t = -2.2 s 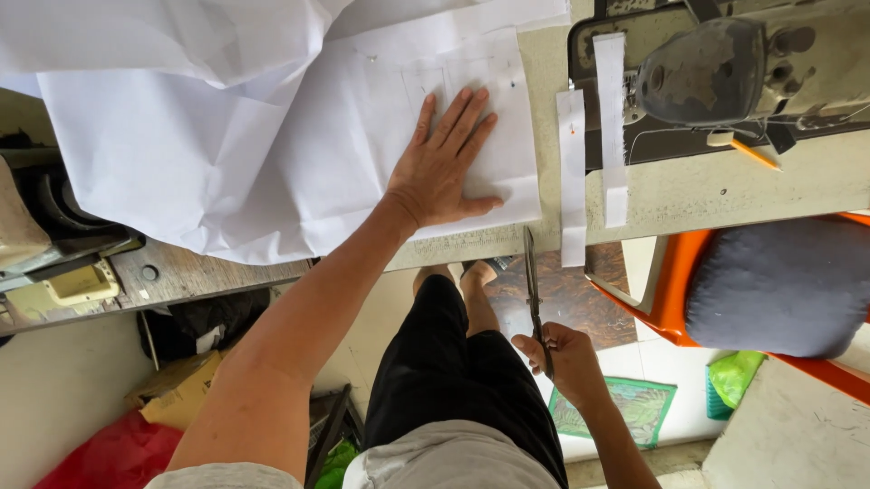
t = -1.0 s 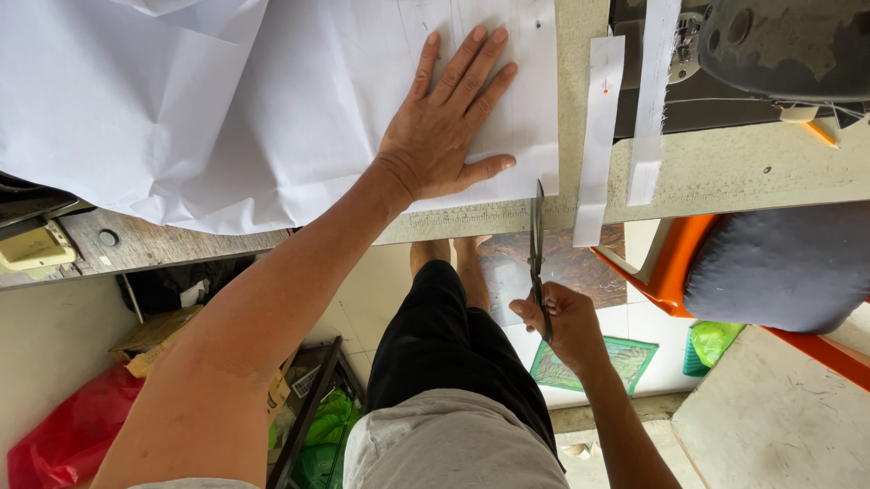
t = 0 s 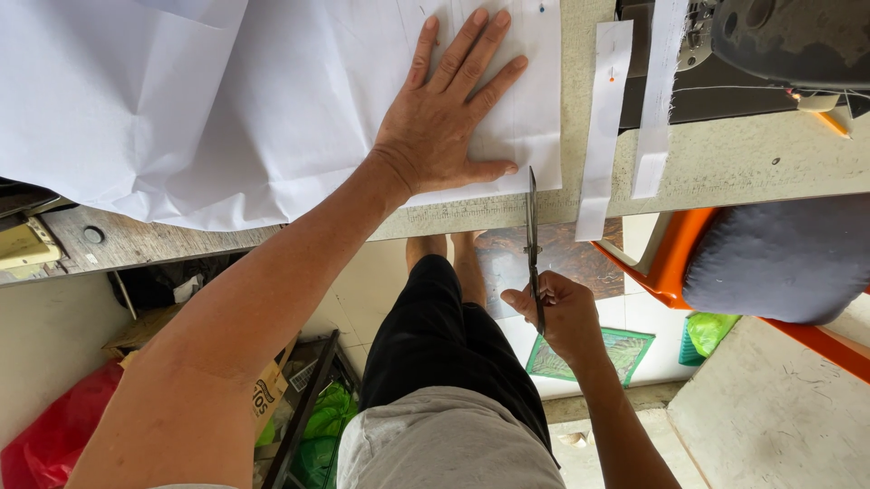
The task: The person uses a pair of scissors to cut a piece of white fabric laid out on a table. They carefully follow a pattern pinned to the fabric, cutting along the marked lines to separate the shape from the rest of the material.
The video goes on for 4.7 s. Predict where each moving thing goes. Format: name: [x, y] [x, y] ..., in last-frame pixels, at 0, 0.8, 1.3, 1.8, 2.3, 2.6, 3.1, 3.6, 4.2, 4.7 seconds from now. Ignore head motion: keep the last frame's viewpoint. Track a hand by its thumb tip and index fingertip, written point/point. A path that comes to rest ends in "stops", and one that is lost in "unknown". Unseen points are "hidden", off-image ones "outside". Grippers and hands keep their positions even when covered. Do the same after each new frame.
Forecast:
dark metal scissors: [533, 251] [533, 242] [534, 233] [532, 217] [531, 200] [531, 193] [531, 182] [530, 165] [530, 137] [532, 119]
large white fabric sheet: [292, 95] [283, 89] [281, 87] [274, 84] [265, 72] [262, 68] [258, 64] [256, 54] [250, 43] [246, 27]
left hand: [515, 172]/[528, 55] [504, 124]/[519, 49] [503, 123]/[517, 47] [506, 122]/[511, 44] [507, 123]/[512, 43] [507, 123]/[512, 43] [504, 121]/[513, 43] [504, 119]/[513, 41] [505, 117]/[512, 41] outside
right hand: [505, 295]/[528, 310] [506, 290]/[530, 306] [504, 280]/[530, 302] [503, 265]/[533, 291] [499, 248]/[531, 273] [499, 241]/[533, 266] [496, 230]/[520, 249] [496, 214]/[519, 235] [494, 190]/[522, 214] [494, 177]/[536, 208]

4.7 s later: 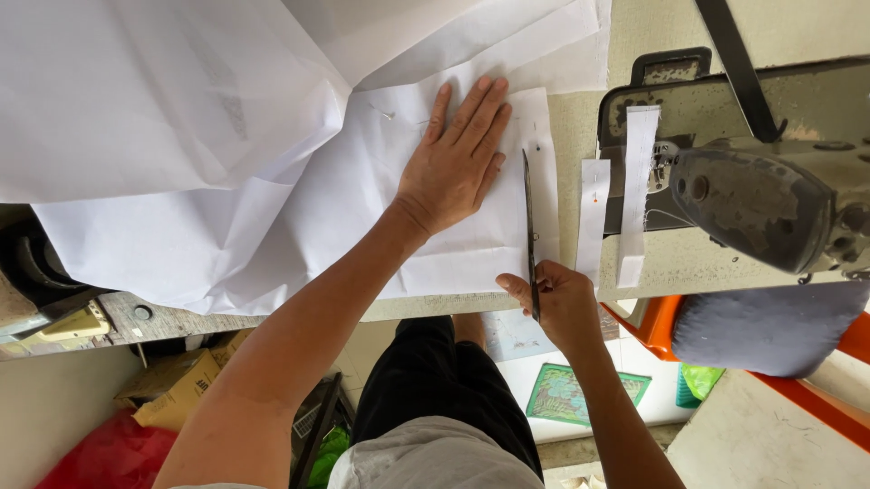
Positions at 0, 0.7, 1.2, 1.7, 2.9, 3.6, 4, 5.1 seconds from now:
dark metal scissors: [531, 234] [533, 215] [534, 204] [533, 193] [535, 276] [533, 367] [527, 347] [526, 335]
large white fabric sheet: [306, 174] [306, 172] [307, 172] [308, 173] [301, 169] [301, 205] [310, 214] [314, 217]
left hand: [502, 150]/[510, 105] [500, 150]/[511, 105] [501, 150]/[509, 103] [499, 151]/[506, 99] [495, 149]/[506, 117] [509, 242]/[517, 190] [508, 281]/[515, 191] [513, 286]/[514, 188]
right hand: [501, 280]/[537, 306] [504, 265]/[542, 287] [506, 255]/[543, 277] [508, 244]/[550, 265] [512, 324]/[525, 340] [512, 405]/[533, 425] [503, 386]/[528, 404] [501, 374]/[525, 393]

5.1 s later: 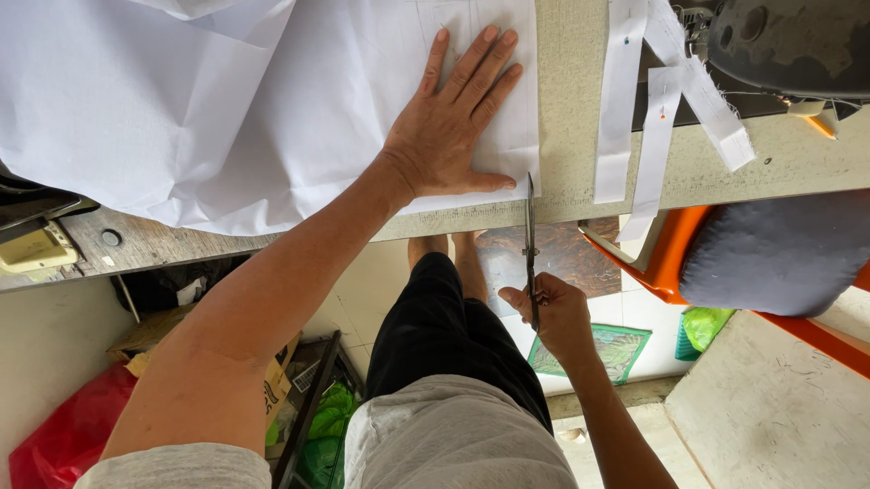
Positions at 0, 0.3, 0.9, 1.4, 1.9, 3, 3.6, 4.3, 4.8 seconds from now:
dark metal scissors: [530, 251] [529, 252] [528, 233] [526, 215] [525, 201] [530, 190] [530, 173] [531, 156] [532, 139]
large white fabric sheet: [285, 98] [288, 94] [285, 93] [283, 89] [284, 84] [278, 72] [276, 64] stops
left hand: [517, 187]/[521, 63] [515, 189]/[519, 63] [514, 189]/[520, 62] [516, 191]/[518, 61] [514, 191]/[518, 61] [514, 125]/[517, 54] [506, 84]/[513, 32] [499, 76]/[516, 22] [498, 75]/[516, 23]
right hand: [503, 294]/[529, 313] [503, 295]/[531, 315] [500, 278]/[526, 300] [496, 260]/[523, 283] [493, 246]/[522, 270] [497, 234]/[526, 260] [496, 220]/[530, 247] [494, 203]/[526, 232] [494, 189]/[533, 218]

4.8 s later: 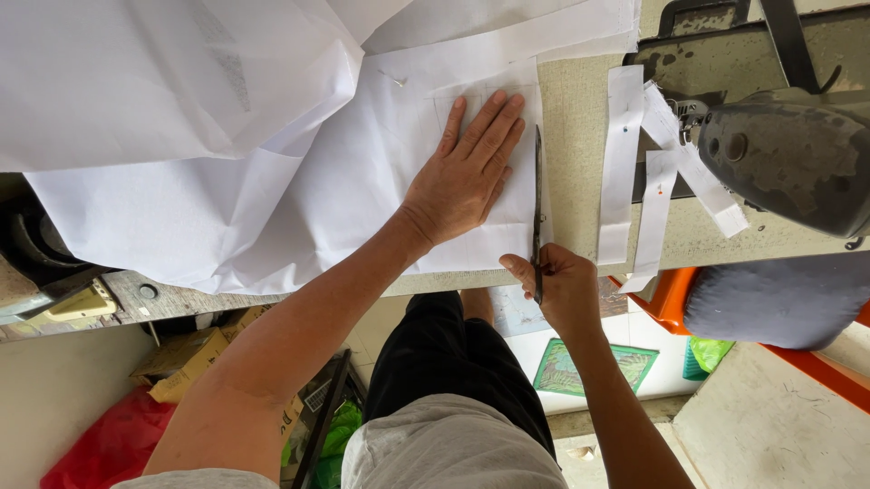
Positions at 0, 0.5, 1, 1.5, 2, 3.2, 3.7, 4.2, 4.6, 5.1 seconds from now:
dark metal scissors: [538, 216] [538, 204] [539, 188] [538, 175] [525, 300] [518, 317] [518, 310] [518, 308] [517, 298] [515, 289]
large white fabric sheet: [310, 158] [309, 152] [308, 149] [310, 149] [308, 160] [307, 206] [308, 203] [306, 202] [307, 199] [300, 194]
left hand: [507, 161]/[523, 120] [508, 166]/[524, 118] [508, 166]/[524, 118] [510, 166]/[525, 119] [510, 172]/[524, 126] [497, 254]/[499, 164] stops
right hand: [504, 260]/[540, 288] [506, 248]/[530, 269] [505, 234]/[530, 256] [502, 219]/[530, 245] [502, 340]/[527, 363] [496, 357]/[520, 371] [494, 350]/[517, 364] [494, 348]/[522, 368] [493, 340]/[523, 361] [489, 328]/[518, 351]

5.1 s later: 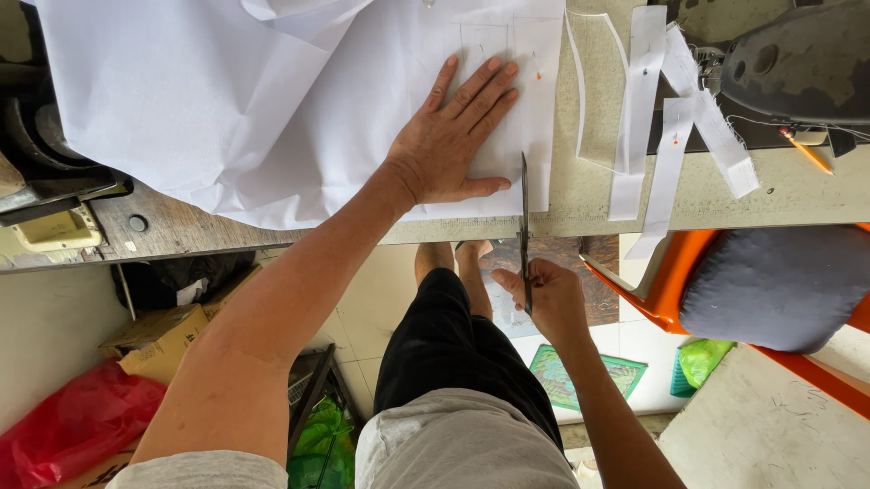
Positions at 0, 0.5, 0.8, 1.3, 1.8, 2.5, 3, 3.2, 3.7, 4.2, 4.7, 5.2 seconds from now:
dark metal scissors: [525, 234] [525, 216] [526, 204] [525, 189] [525, 171] [525, 148] [525, 131] [525, 131] [525, 117] [524, 108] [543, 199] [507, 266]
large white fabric sheet: [315, 103] [315, 99] [312, 95] [312, 85] [314, 79] [317, 81] [318, 81] [317, 80] [318, 80] [320, 82] [319, 81] [326, 85]
left hand: [512, 187]/[518, 89] [513, 183]/[518, 87] [513, 176]/[516, 85] [499, 95]/[514, 40] [494, 88]/[512, 36] [480, 81]/[506, 29] [480, 74]/[506, 26] [481, 72]/[505, 25] [478, 76]/[506, 23] [478, 81]/[506, 23] [488, 96]/[479, 62] [477, 122]/[476, 74]
right hand: [496, 273]/[525, 299] [496, 256]/[521, 282] [497, 245]/[535, 270] [494, 234]/[526, 259] [493, 217]/[530, 244] [493, 196]/[534, 220] [491, 179]/[540, 203] [492, 178]/[540, 203] [492, 167]/[537, 194] [494, 158]/[536, 188] [517, 249]/[543, 269] [492, 312]/[514, 330]

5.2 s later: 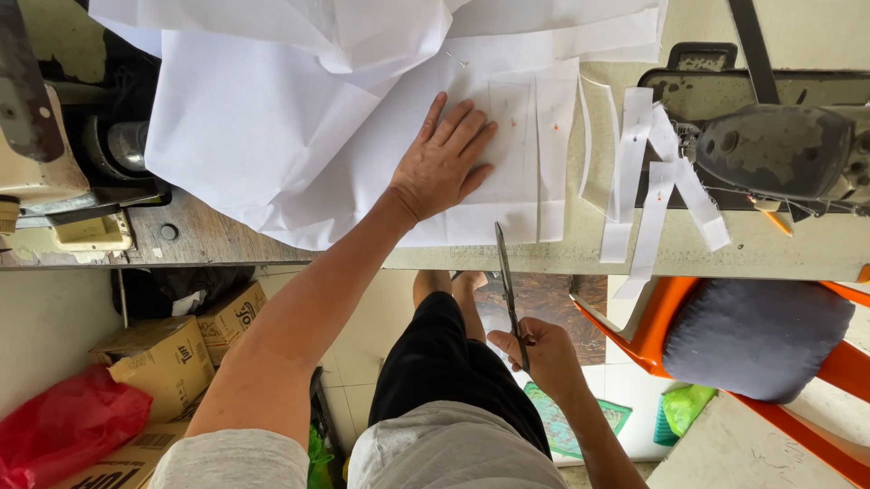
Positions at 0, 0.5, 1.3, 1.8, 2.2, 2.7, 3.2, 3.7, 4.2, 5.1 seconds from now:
dark metal scissors: [508, 295] [512, 315] [519, 305] [525, 302] [523, 293] [522, 291] [522, 274] [522, 266] [523, 254] [525, 231]
large white fabric sheet: [364, 125] [358, 135] [355, 139] [353, 139] [350, 141] [350, 139] [351, 136] [350, 135] [350, 132] [352, 123]
left hand: [491, 166]/[494, 127] [488, 190]/[490, 131] [492, 202]/[500, 137] [511, 218]/[501, 132] [516, 223]/[503, 129] [516, 222]/[503, 128] [511, 193]/[503, 130] [508, 193]/[503, 130] [508, 192]/[503, 129] [506, 175]/[504, 127]
right hand: [493, 336]/[512, 355] [495, 353]/[517, 372] [497, 341]/[529, 360] [501, 338]/[523, 356] [496, 329]/[518, 347] [497, 327]/[517, 346] [494, 311]/[524, 333] [495, 302]/[521, 326] [495, 292]/[518, 316] [495, 266]/[521, 293]

